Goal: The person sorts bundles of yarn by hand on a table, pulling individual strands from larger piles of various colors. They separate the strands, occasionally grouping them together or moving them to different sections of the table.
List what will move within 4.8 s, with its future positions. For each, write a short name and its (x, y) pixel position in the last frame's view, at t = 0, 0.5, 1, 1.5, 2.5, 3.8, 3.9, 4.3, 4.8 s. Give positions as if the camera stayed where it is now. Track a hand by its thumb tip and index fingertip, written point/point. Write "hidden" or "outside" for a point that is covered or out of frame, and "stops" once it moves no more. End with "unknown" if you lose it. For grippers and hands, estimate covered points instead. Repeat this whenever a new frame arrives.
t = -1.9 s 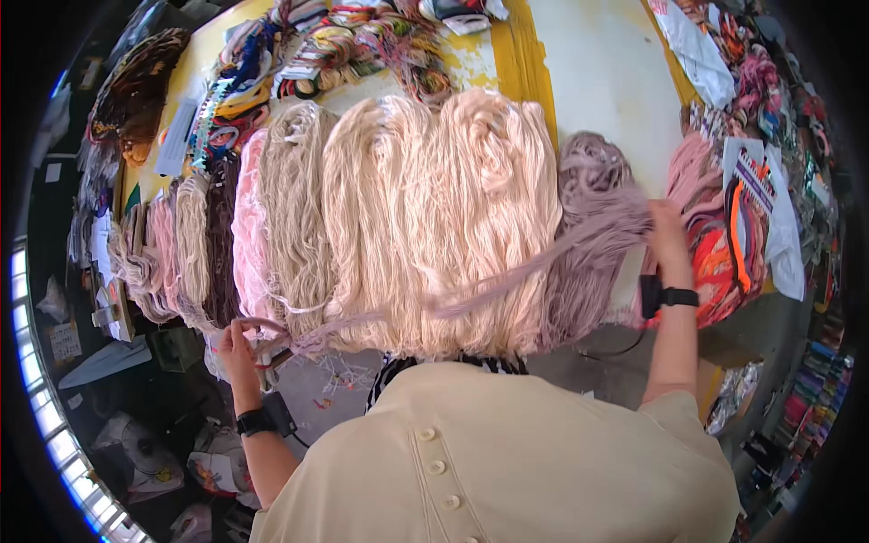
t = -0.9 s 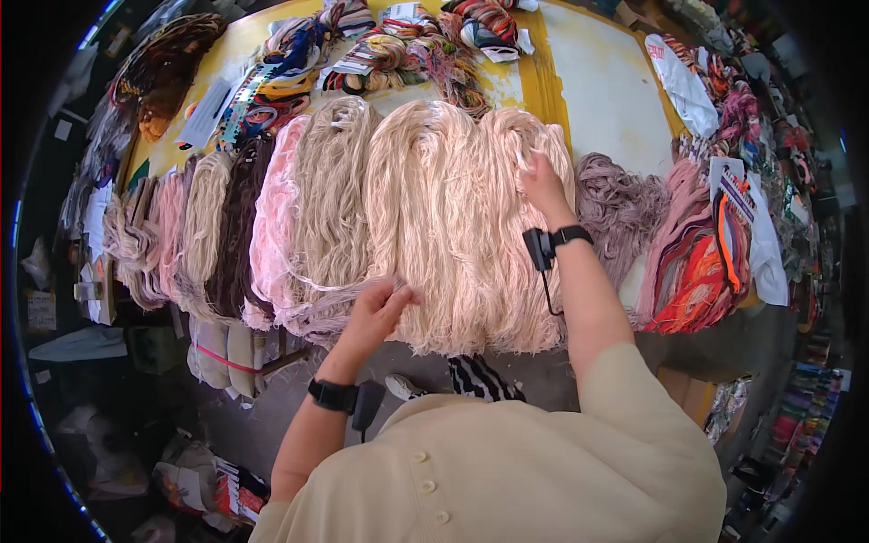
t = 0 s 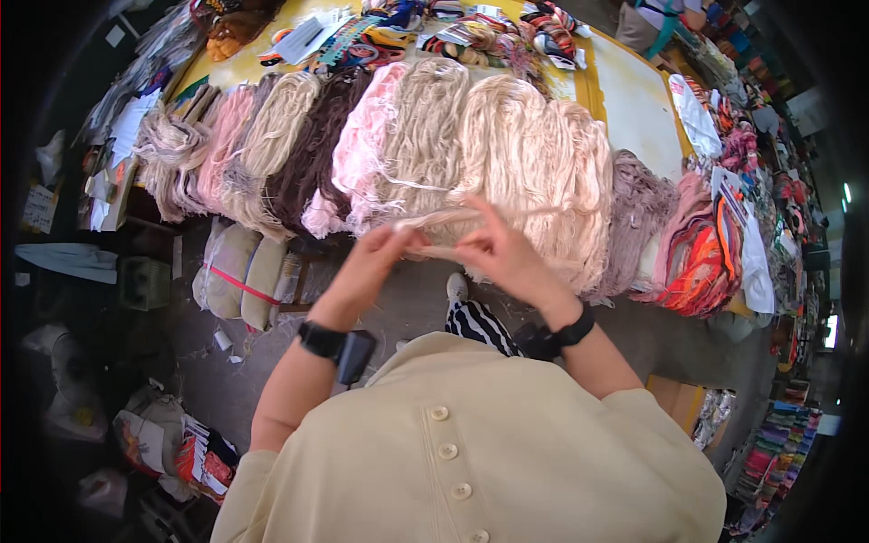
mixed pastel yarn bunch: (424, 233) (201, 196) (343, 102) (350, 164) (252, 107) (254, 127) (262, 143) (234, 157) (144, 273)
left hand: (397, 227)/(416, 240) (208, 193)/(210, 183) (365, 99)/(384, 110) (338, 151)/(348, 172) (273, 100)/(289, 107) (292, 116)/(300, 123) (324, 121)/(328, 124) (239, 169)/(250, 181) (93, 286)/(96, 283)
right hand: (470, 249)/(473, 210) (522, 146)/(523, 148) (522, 115)/(528, 112) (418, 167)/(430, 165) (451, 63)/(452, 68) (355, 116)/(364, 119) (338, 115)/(346, 119) (400, 145)/(396, 133) (401, 137)/(398, 126)

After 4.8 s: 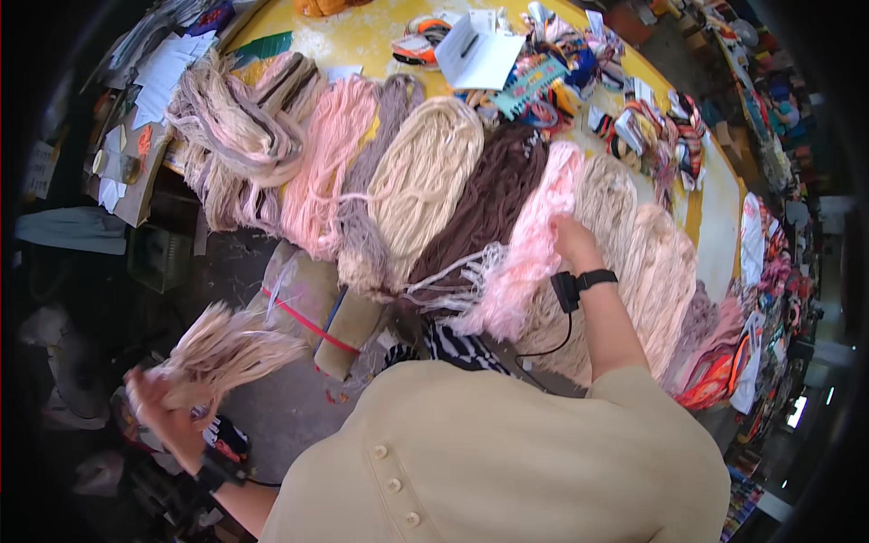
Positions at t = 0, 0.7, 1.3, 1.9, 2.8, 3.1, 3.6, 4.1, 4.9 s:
mixed pastel yarn bunch: (215, 356) (362, 252) (213, 386) (329, 237) (196, 352) (269, 250) (317, 209) (319, 222) (318, 230)
left hand: (139, 383)/(142, 376) (418, 231)/(425, 238) (123, 444)/(119, 426) (356, 222)/(362, 222) (184, 303)/(192, 300) (253, 220)/(262, 220) (349, 171)/(351, 187) (356, 197)/(355, 210) (344, 223)/(344, 241)
right hand: (553, 234)/(552, 218) (436, 244)/(431, 223) (472, 179)/(473, 174) (412, 217)/(412, 207) (394, 161)/(397, 156) (414, 87)/(420, 85) (367, 166)/(365, 173) (387, 148)/(380, 139) (394, 125)/(391, 116)

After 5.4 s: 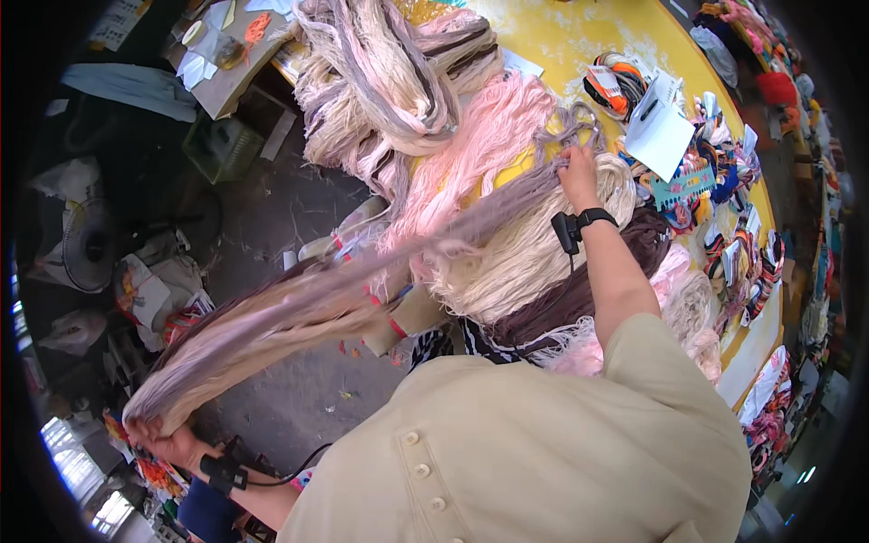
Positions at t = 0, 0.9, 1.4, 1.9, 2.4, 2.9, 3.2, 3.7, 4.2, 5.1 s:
mixed pastel yarn bunch: (244, 333) (401, 203) (219, 298) (183, 150) (397, 64) stops
mixed pastel yarn bunch: hidden hidden hidden hidden hidden (463, 138) (393, 185) (436, 185) (418, 190) (256, 338)
left hand: (135, 426)/(134, 420) (431, 198)/(436, 200) (100, 377)/(99, 361) (147, 56)/(151, 48) (444, 101)/(434, 87) (453, 157)/(460, 158) (344, 194)/(359, 216) (473, 207)/(475, 219) (424, 213)/(431, 210) (296, 314)/(306, 312)
right hand: (562, 168)/(563, 154) (467, 182)/(466, 163) (476, 164)/(475, 146) (478, 165)/(478, 148) (532, 83)/(539, 77) (482, 149)/(489, 145) (579, 131)/(582, 132) (582, 142)/(589, 141) (484, 150)/(483, 142) (556, 193)/(557, 188)

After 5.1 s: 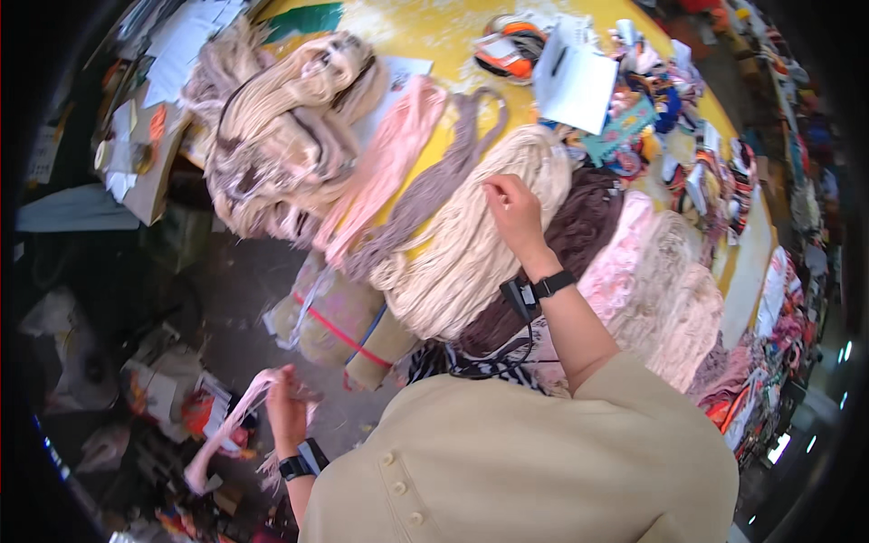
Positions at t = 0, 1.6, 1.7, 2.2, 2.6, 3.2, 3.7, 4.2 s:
mixed pastel yarn bunch: (251, 405) (467, 395) (486, 388) (534, 352) (528, 354) (328, 457) (544, 367) (555, 311)
left hand: (279, 374)/(289, 368) (452, 408)/(454, 393) (471, 389)/(473, 378) (549, 345)/(550, 348) (544, 349)/(545, 348) (283, 522)/(276, 511) (545, 354)/(544, 348) (581, 310)/(578, 297)
right hand: (492, 186)/(493, 180) (619, 192)/(623, 189) (619, 198)/(622, 195) (620, 204)/(620, 201) (574, 321)/(575, 308) (620, 234)/(624, 223) (574, 364)/(571, 345) (579, 335)/(583, 319)

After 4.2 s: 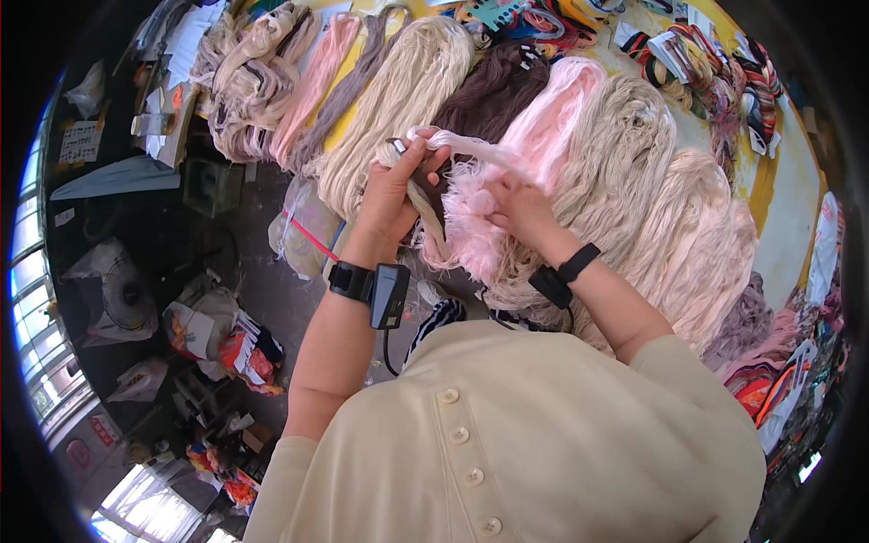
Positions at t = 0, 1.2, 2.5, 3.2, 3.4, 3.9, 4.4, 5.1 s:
mixed pastel yarn bunch: (421, 163) (286, 436) (316, 424) (602, 378) (603, 357) (613, 340) (613, 351) (542, 407)
left hand: (417, 143)/(427, 136) (283, 422)/(282, 421) (258, 458)/(258, 450) (612, 374)/(616, 371) (625, 355)/(628, 355) (647, 333)/(647, 331) (640, 351)/(640, 350) (496, 462)/(499, 430)
right hand: (494, 209)/(494, 189) (558, 123)/(561, 108) (578, 350)/(575, 333) (707, 162)/(710, 156) (714, 164)/(715, 161) (707, 196)/(708, 194) (705, 195)/(711, 186) (731, 248)/(734, 242)

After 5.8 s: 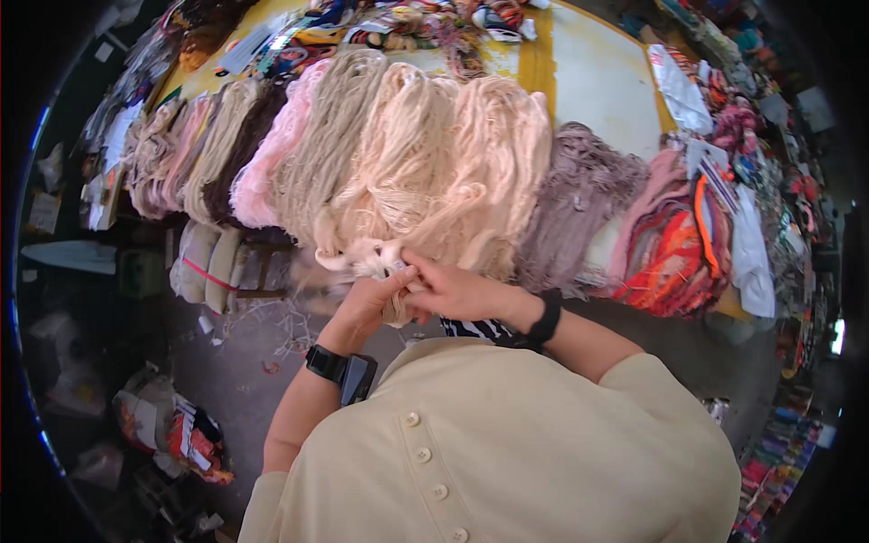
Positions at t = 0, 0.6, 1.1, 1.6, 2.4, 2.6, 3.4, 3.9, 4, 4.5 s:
mixed pastel yarn bunch: (373, 262) (441, 262) (487, 228) (234, 426) (199, 316) (133, 270) (89, 127) (134, 135) stops
salmon pink yarn skein: (182, 152) (182, 152) (182, 152) (182, 152) (182, 152) (182, 152) (182, 152) (182, 152) (212, 115) (193, 148)
left hand: (405, 271)/(415, 269) (410, 258)/(421, 260) (498, 235)/(502, 245) (176, 480)/(181, 475) (180, 346)/(172, 333) (111, 279)/(109, 268) (75, 128)/(68, 129) (192, 116)/(189, 114) (206, 102)/(201, 101) (193, 137)/(201, 139)
right hand: (418, 288)/(406, 252) (576, 210)/(582, 208) (553, 215)/(550, 185) (563, 196)/(560, 178) (341, 162)/(341, 146) (310, 163)/(306, 153) (286, 136)/(289, 130) (272, 157)/(275, 152) (272, 159)/(275, 154) (210, 139)/(214, 147)

